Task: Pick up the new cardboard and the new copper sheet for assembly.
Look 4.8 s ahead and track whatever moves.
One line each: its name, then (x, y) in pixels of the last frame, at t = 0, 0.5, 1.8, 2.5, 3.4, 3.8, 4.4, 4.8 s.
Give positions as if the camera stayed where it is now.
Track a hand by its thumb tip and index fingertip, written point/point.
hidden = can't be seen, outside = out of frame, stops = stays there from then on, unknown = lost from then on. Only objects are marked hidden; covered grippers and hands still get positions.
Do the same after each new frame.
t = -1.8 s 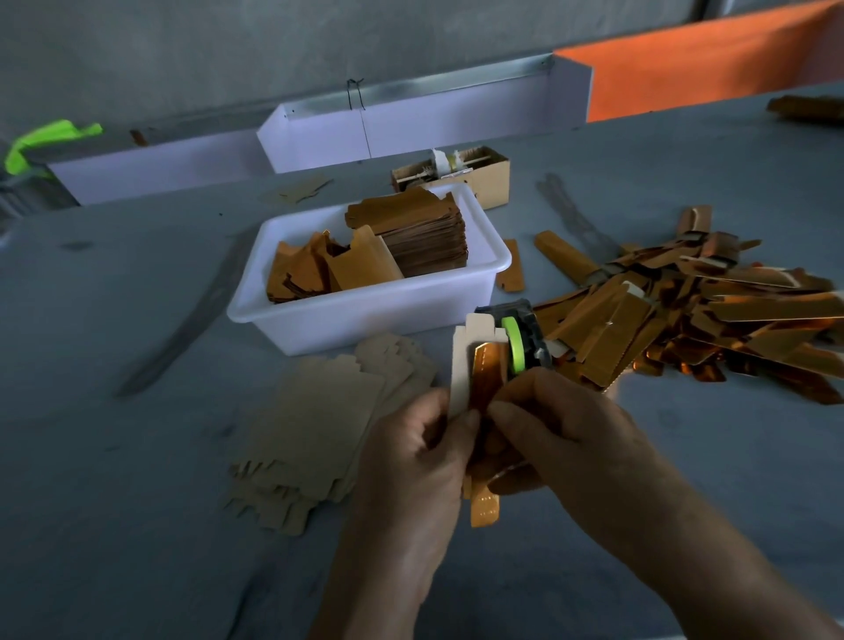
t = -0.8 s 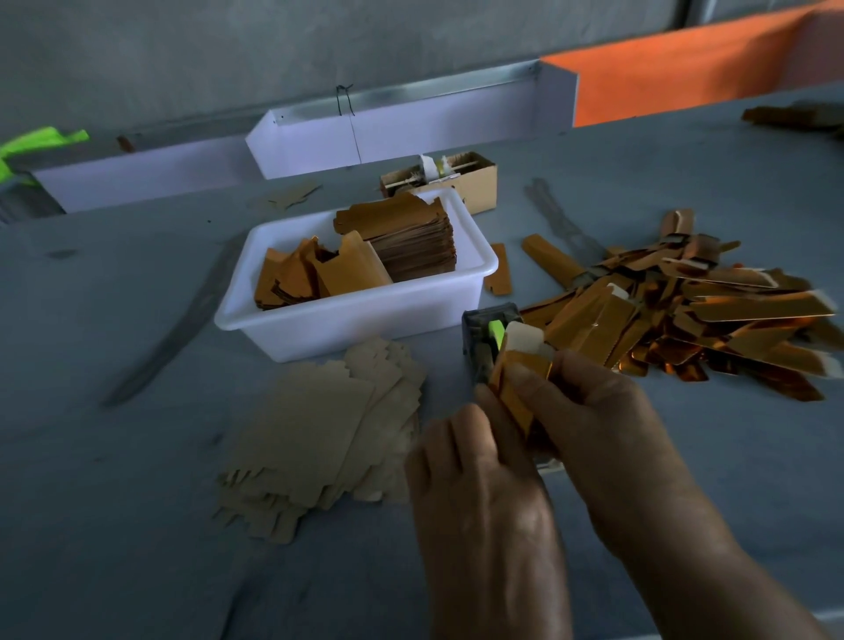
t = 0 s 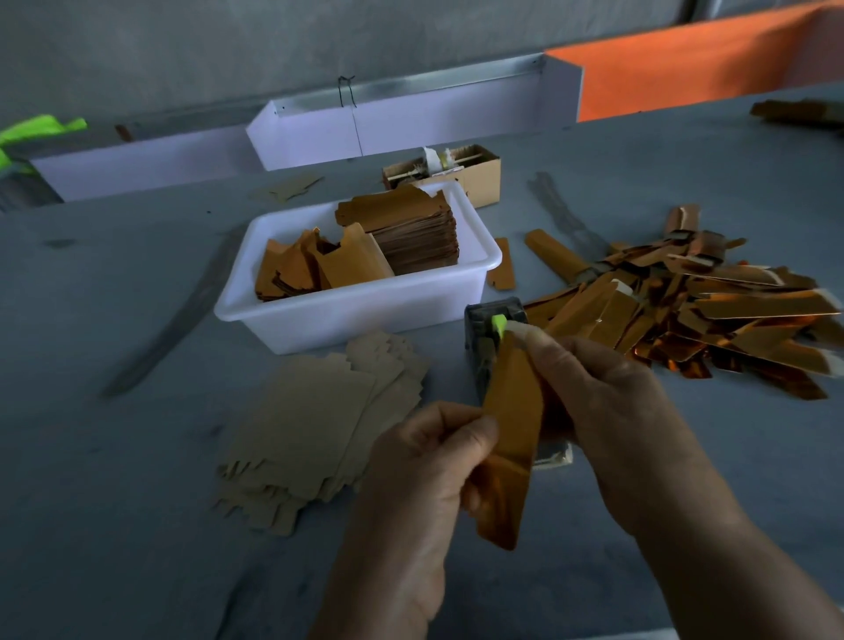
copper-faced cardboard box blank: (510, 433) (476, 436) (524, 425) (524, 437) (523, 447) (521, 437) (490, 413) (495, 423)
left hand: (499, 418)/(512, 437) (461, 418)/(478, 431) (515, 405)/(518, 428) (516, 411)/(522, 429) (525, 425)/(542, 448) (505, 416)/(531, 447) (479, 400)/(494, 407) (459, 398)/(483, 412)
right hand: (531, 335)/(514, 371) (520, 394)/(523, 408) (512, 432)/(526, 436) (589, 383)/(586, 387) (520, 428)/(540, 399) (507, 426)/(533, 399) (531, 409)/(548, 389) (497, 401)/(507, 376)

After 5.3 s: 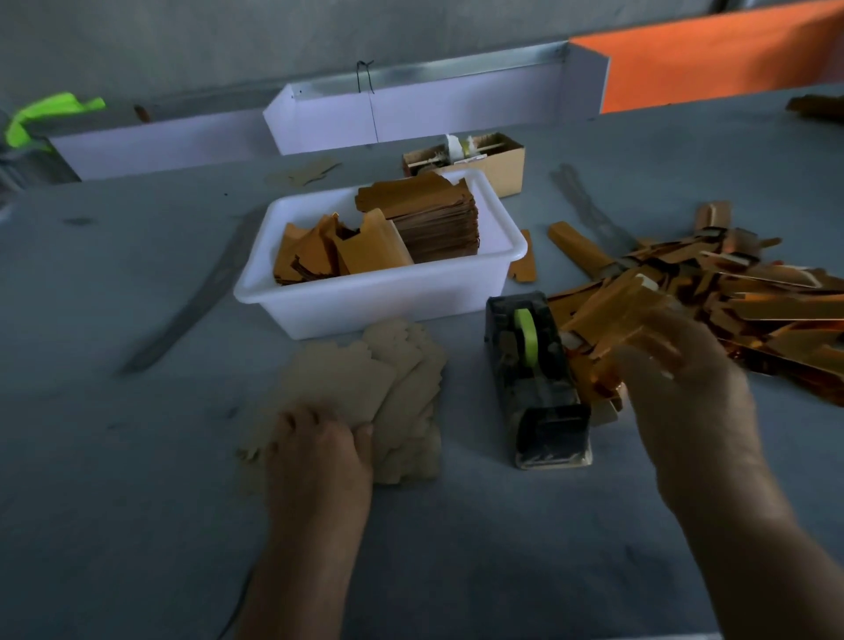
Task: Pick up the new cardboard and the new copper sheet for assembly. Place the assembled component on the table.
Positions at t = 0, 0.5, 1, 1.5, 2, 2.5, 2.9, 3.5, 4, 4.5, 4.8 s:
copper-faced cardboard box blank: (630, 330) (658, 337) stops
copper-faced cardboard box blank: (323, 402) (360, 411) (526, 363) (493, 420) (481, 421) (505, 434) (552, 439) (570, 391) (577, 426) (537, 421) (495, 440)
left hand: (365, 409)/(329, 415) (375, 414)/(375, 427) (502, 413)/(507, 357) (506, 415)/(490, 386) (514, 410)/(509, 420) (512, 416)/(537, 430) (540, 416)/(540, 414) (543, 461)/(539, 421) (561, 424)/(545, 408) (521, 422)/(527, 426) (479, 419)/(491, 438)
right hand: (611, 337)/(623, 307) (464, 420)/(443, 415) (515, 386)/(486, 373) (511, 418)/(504, 423) (523, 391)/(504, 411) (529, 384)/(541, 370) (535, 380)/(521, 383) (550, 352)/(536, 382) (552, 367)/(543, 376) (599, 330)/(568, 354) (584, 383)/(575, 395)

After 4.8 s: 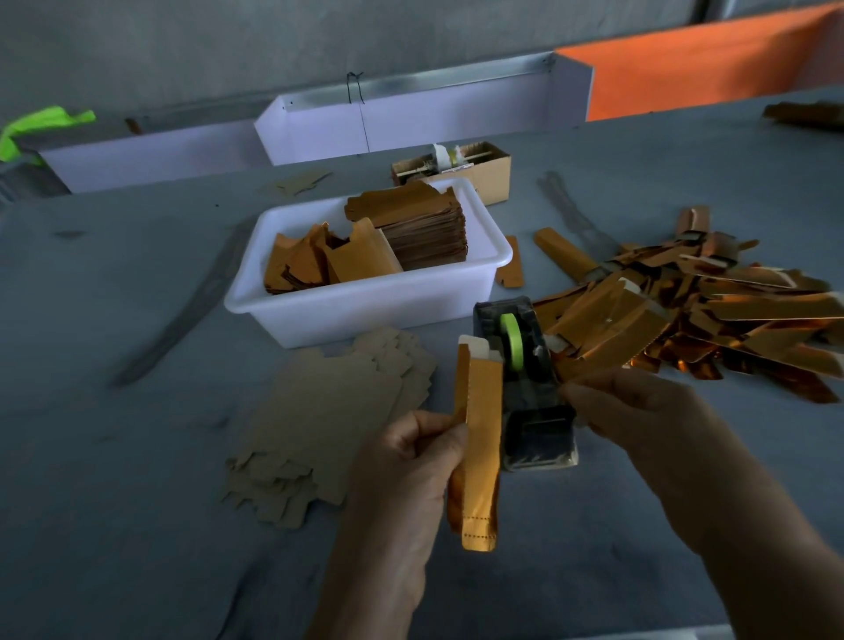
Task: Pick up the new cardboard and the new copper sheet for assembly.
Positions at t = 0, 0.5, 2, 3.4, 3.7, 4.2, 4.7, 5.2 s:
copper-faced cardboard box blank: (477, 441) (496, 443) (533, 416) (534, 434) (549, 404) (528, 426) (502, 402) (597, 291)
left hand: (465, 422)/(477, 441) (483, 418)/(488, 428) (528, 391)/(534, 394) (516, 412)/(538, 438) (528, 412)/(544, 434) (508, 414)/(530, 438) (454, 397)/(468, 376) (391, 425)/(372, 428)
right hand: (566, 385)/(558, 397) (524, 397)/(521, 403) (555, 419)/(557, 429) (520, 424)/(544, 397) (523, 395)/(555, 368) (510, 411)/(520, 404) (497, 363)/(490, 349) (590, 327)/(590, 306)

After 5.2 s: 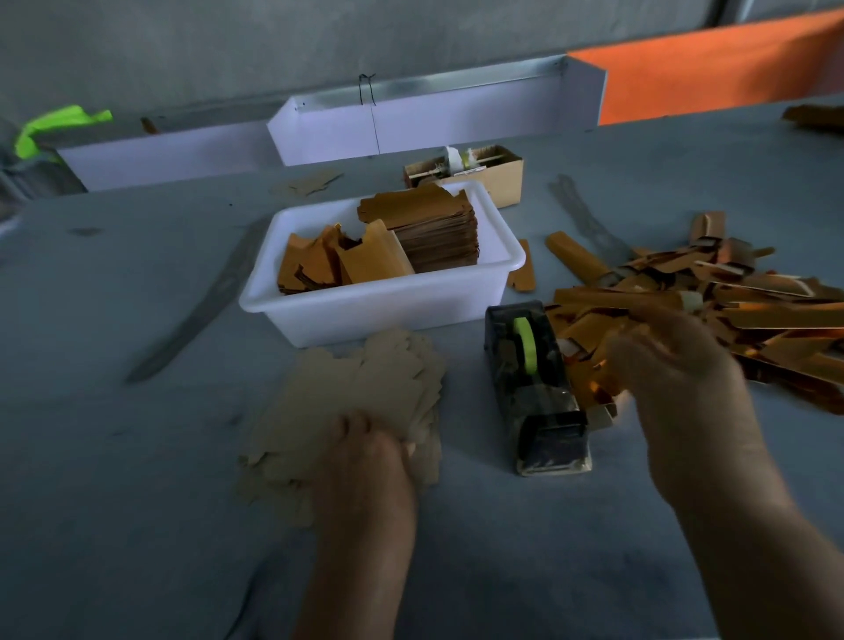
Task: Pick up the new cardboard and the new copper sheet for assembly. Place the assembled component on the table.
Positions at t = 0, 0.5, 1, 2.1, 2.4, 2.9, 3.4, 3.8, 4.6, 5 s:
copper-faced cardboard box blank: (346, 413) (481, 372) (490, 411) (510, 453) (541, 464) (562, 395) (557, 429) (543, 441) (520, 448) (497, 443)
left hand: (403, 427)/(383, 429) (469, 410)/(464, 391) (479, 407)/(473, 390) (516, 427)/(534, 455) (532, 439)/(529, 432) (509, 457)/(516, 402) (538, 418)/(532, 406) (525, 423)/(535, 447) (504, 425)/(514, 442) (478, 425)/(490, 443)
right hand: (605, 333)/(605, 312) (475, 384)/(452, 403) (525, 402)/(501, 411) (518, 395)/(524, 388) (527, 394)/(517, 392) (536, 379)/(527, 380) (537, 371)/(531, 387) (563, 338)/(539, 379) (542, 400)/(542, 409) (556, 408)/(562, 431)

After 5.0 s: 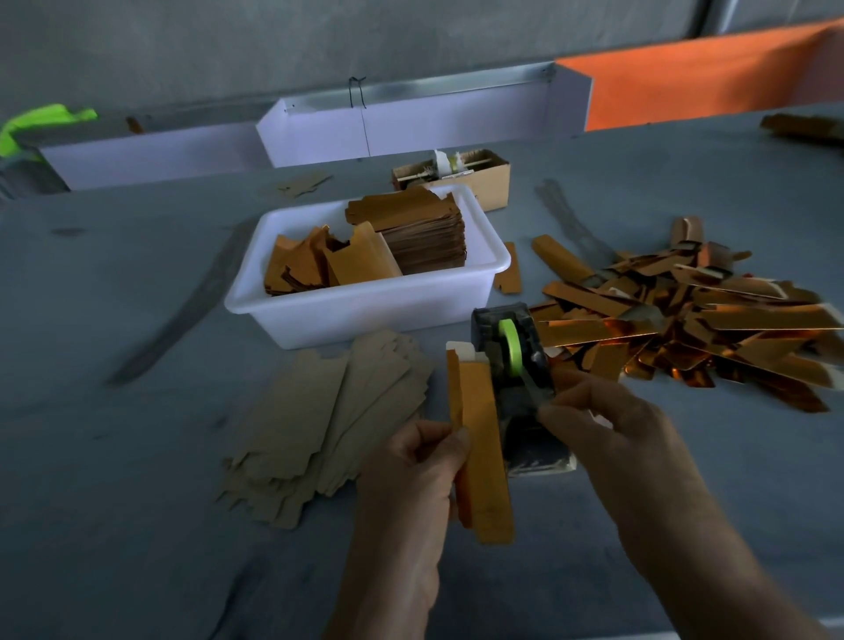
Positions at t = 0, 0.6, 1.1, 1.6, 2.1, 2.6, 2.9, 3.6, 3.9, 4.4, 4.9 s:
copper-faced cardboard box blank: (479, 442) (541, 419) (549, 422) (542, 425) (542, 440) (544, 445) (552, 423) (519, 434) (567, 344) (567, 277) (567, 277)
left hand: (462, 425)/(473, 443) (530, 404)/(533, 424) (541, 409)/(540, 416) (535, 418)/(542, 420) (544, 430)/(556, 431) (528, 418)/(551, 442) (528, 419)/(551, 445) (499, 401)/(519, 434) (365, 377)/(355, 369) (338, 419)/(330, 415) (350, 443)/(320, 451)
right hand: (538, 407)/(543, 430) (525, 436)/(539, 446) (531, 442)/(543, 440) (601, 421)/(562, 385) (539, 431)/(553, 360) (532, 429)/(551, 378) (519, 413)/(560, 382) (518, 423)/(527, 392) (581, 327)/(585, 313) (585, 346)/(583, 322) (548, 361)/(543, 334)

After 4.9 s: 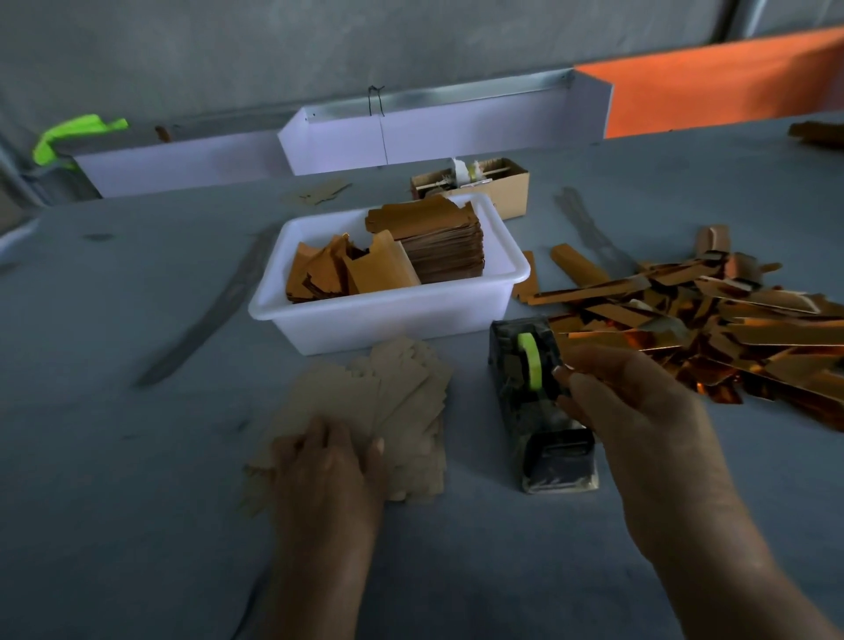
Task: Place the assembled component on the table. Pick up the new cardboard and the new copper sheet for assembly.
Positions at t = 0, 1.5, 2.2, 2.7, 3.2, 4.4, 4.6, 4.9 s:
copper-faced cardboard box blank: (323, 417) (517, 406) (497, 438) (487, 439) (530, 486) (564, 419) (543, 465) (558, 465)
left hand: (368, 450)/(338, 457) (468, 395)/(435, 359) (515, 425)/(502, 408) (514, 420)/(523, 432) (533, 453)/(561, 464) (540, 435)/(557, 409) (529, 453)/(534, 450) (554, 461)/(558, 469)
right hand: (569, 374)/(564, 346) (547, 392)/(520, 388) (526, 428)/(517, 444) (522, 430)/(506, 437) (545, 438)/(537, 395) (549, 392)/(543, 401) (546, 394)/(531, 407) (561, 379)/(535, 406)

